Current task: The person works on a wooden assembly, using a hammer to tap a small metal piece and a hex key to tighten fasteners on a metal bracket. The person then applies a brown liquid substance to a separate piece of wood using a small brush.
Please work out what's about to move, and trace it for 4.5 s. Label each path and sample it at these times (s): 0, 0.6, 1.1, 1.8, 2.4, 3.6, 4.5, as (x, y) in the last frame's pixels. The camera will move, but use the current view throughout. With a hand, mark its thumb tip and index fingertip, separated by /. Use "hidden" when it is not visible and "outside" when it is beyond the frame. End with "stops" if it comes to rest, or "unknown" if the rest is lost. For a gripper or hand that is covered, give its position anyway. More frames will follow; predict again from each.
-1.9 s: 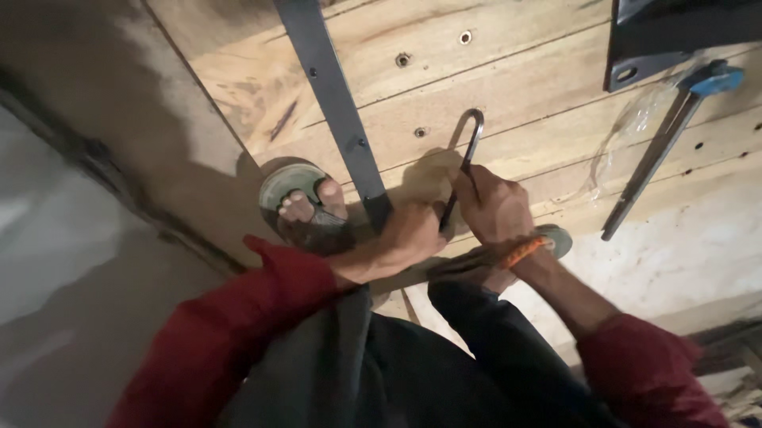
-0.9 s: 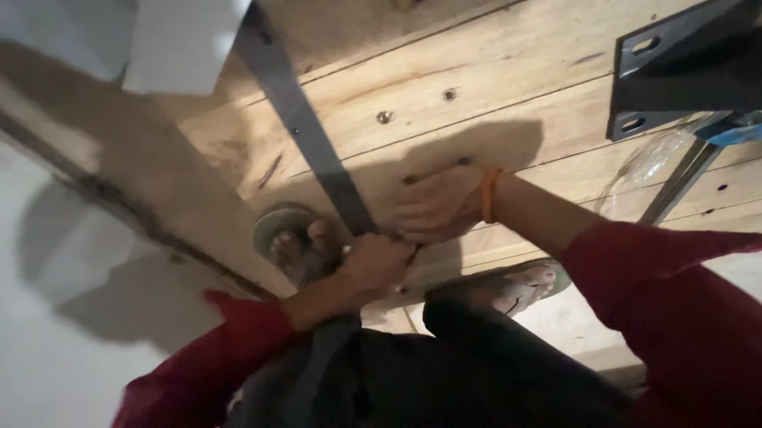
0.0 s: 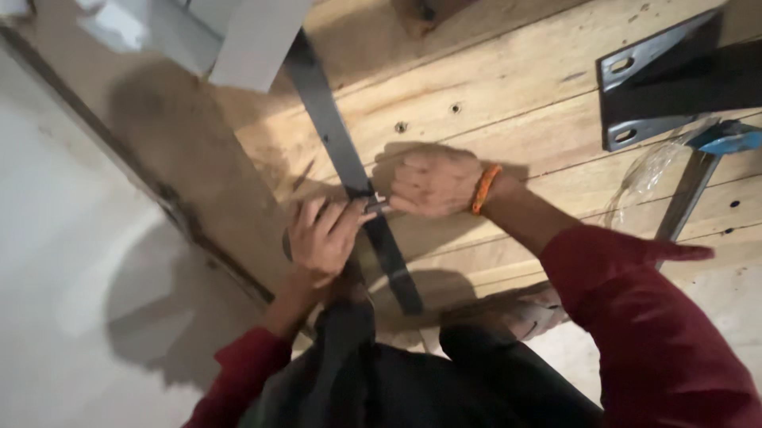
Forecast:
metal hex key: (383, 204) (392, 125) (408, 128) (362, 153) (390, 129) (475, 143) (440, 216)
left hand: (363, 218)/(360, 201) (352, 124)/(356, 114) (373, 153)/(357, 151) (400, 173)/(374, 168) (391, 165)/(374, 146) (388, 288)/(388, 275) (390, 291)/(390, 280)
right hand: (404, 197)/(413, 194) (394, 155)/(404, 148) (456, 145)/(399, 137) (361, 137)/(329, 121) (396, 120)/(377, 96) (520, 158)/(455, 152) (455, 217)/(435, 210)

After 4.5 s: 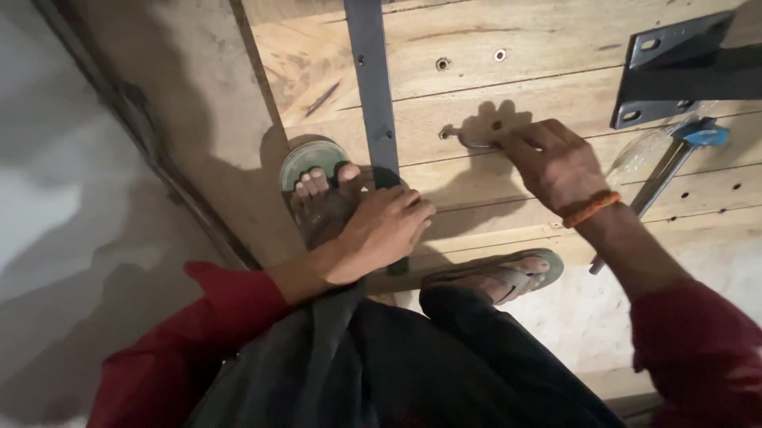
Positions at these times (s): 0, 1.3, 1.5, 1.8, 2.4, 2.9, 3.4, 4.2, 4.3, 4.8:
metal hex key: (500, 145) (495, 129) (502, 131) (492, 161) (445, 181) (446, 180) (455, 177) (388, 209) (401, 222) (388, 200)
left hand: (426, 224)/(427, 212) (446, 155)/(452, 133) (448, 159)/(461, 138) (445, 156)/(461, 143) (411, 192)/(412, 180) (411, 243)/(408, 236) (426, 230)/(421, 216) (350, 217)/(356, 200) (350, 220)/(357, 201) (366, 222)/(373, 199)
right hand: (515, 148)/(497, 137) (516, 133)/(537, 116) (520, 139)/(553, 123) (515, 170)/(531, 172) (428, 227)/(436, 214) (432, 212)/(438, 216) (449, 218)/(455, 207) (415, 199)/(414, 194) (415, 202)/(416, 197) (410, 195)/(419, 191)

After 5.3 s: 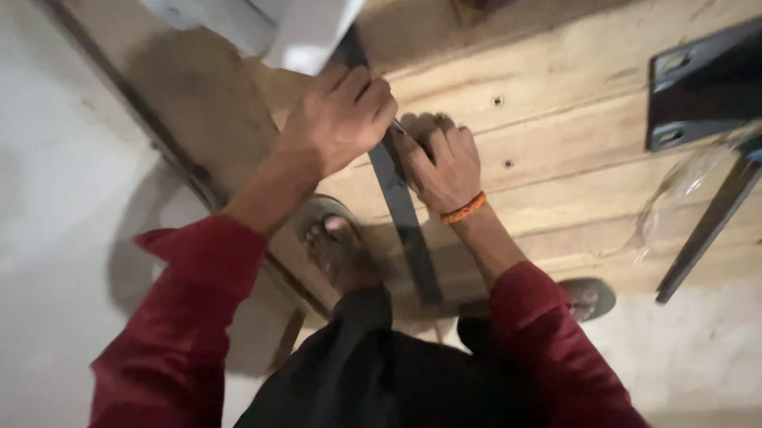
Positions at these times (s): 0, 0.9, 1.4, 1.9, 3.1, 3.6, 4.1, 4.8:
metal hex key: (399, 127) (387, 126) (433, 111) (482, 160) (442, 189) (422, 203) (433, 243) (413, 208)
left hand: (371, 120)/(376, 105) (400, 161)/(385, 138) (415, 151)/(418, 124) (464, 172)/(470, 150) (400, 146)/(403, 129) (414, 260)/(416, 248) (430, 249)/(444, 264) (391, 217)/(382, 251)
right hand: (405, 154)/(397, 135) (405, 137)/(368, 100) (435, 126)/(445, 81) (476, 169)/(500, 154) (440, 202)/(430, 212) (418, 218)/(424, 206) (429, 230)/(430, 220) (398, 218)/(409, 208)

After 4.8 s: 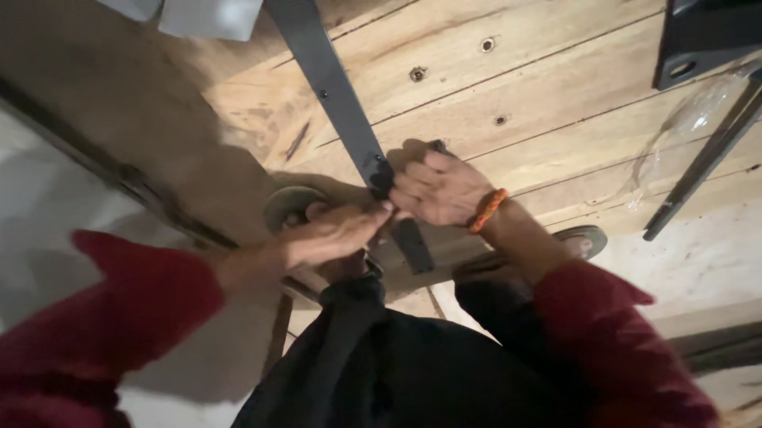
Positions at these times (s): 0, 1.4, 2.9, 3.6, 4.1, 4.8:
metal hex key: (411, 190) (405, 154) (435, 58) (410, 38) (439, 94) (414, 134)
left hand: (389, 205)/(381, 239) (378, 212)/(366, 209) (362, 189)/(376, 151) (364, 90)/(362, 64) (378, 153)/(385, 131) (408, 224)/(393, 204)
right hand: (397, 203)/(407, 191) (401, 165)/(405, 158) (441, 58)/(417, 42) (452, 31)/(445, 15) (483, 118)/(481, 112) (411, 179)/(416, 172)

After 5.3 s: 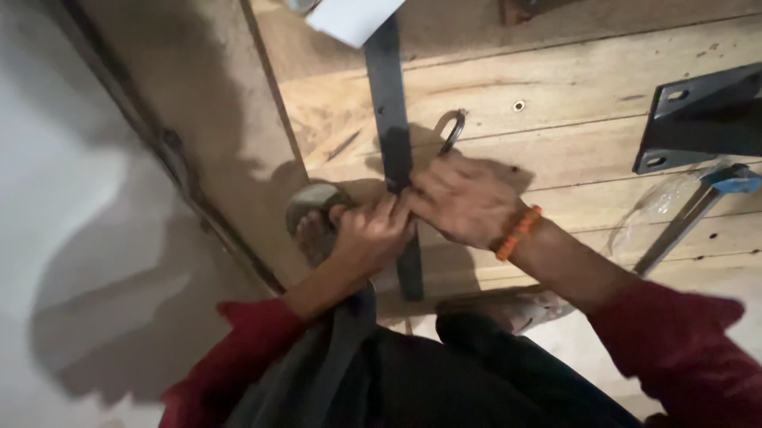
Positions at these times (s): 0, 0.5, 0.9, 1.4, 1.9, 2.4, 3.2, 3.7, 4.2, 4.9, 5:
metal hex key: (445, 149) (340, 147) (376, 70) (417, 71) (399, 61) (474, 76) (463, 147) (436, 167) (408, 170) (392, 209) (391, 205)
left hand: (403, 222)/(401, 205) (311, 169)/(315, 149) (369, 72)/(359, 41) (440, 100)/(416, 65) (415, 93)/(405, 64) (437, 113)/(447, 90) (419, 230)/(428, 213) (438, 236)/(421, 223) (418, 230)/(402, 215) (393, 227)/(385, 214) (391, 226)/(383, 213)
right hand: (432, 203)/(421, 192) (363, 153)/(358, 144) (374, 43)/(389, 34) (449, 72)/(400, 50) (400, 54)/(373, 31) (455, 101)/(491, 57) (471, 160)/(488, 164) (431, 177)/(443, 179) (415, 211)/(414, 193) (396, 186)/(393, 177) (399, 189)/(394, 185)

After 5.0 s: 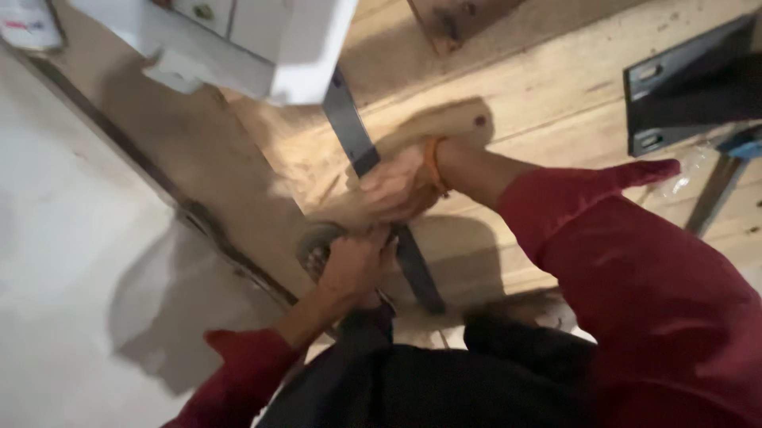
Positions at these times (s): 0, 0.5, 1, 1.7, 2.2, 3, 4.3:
metal hex key: (392, 224) (345, 192) (312, 127) (320, 145) (349, 180) (512, 198) hidden
white cardboard box of inserts: (232, 38) (232, 38) (232, 38) (232, 38) (232, 38) (232, 38) (685, 238)
left hand: (395, 245)/(386, 233) (325, 219)/(336, 203) (284, 136)/(282, 123) (304, 156)/(301, 137) (322, 193)/(327, 169) (359, 182)/(355, 152) (524, 273)/(561, 265)
right hand: (398, 206)/(392, 203) (364, 194)/(365, 190) (335, 139)/(349, 136) (331, 166)/(332, 146) (362, 223)/(350, 202) (510, 221)/(520, 204) (643, 263)/(644, 254)

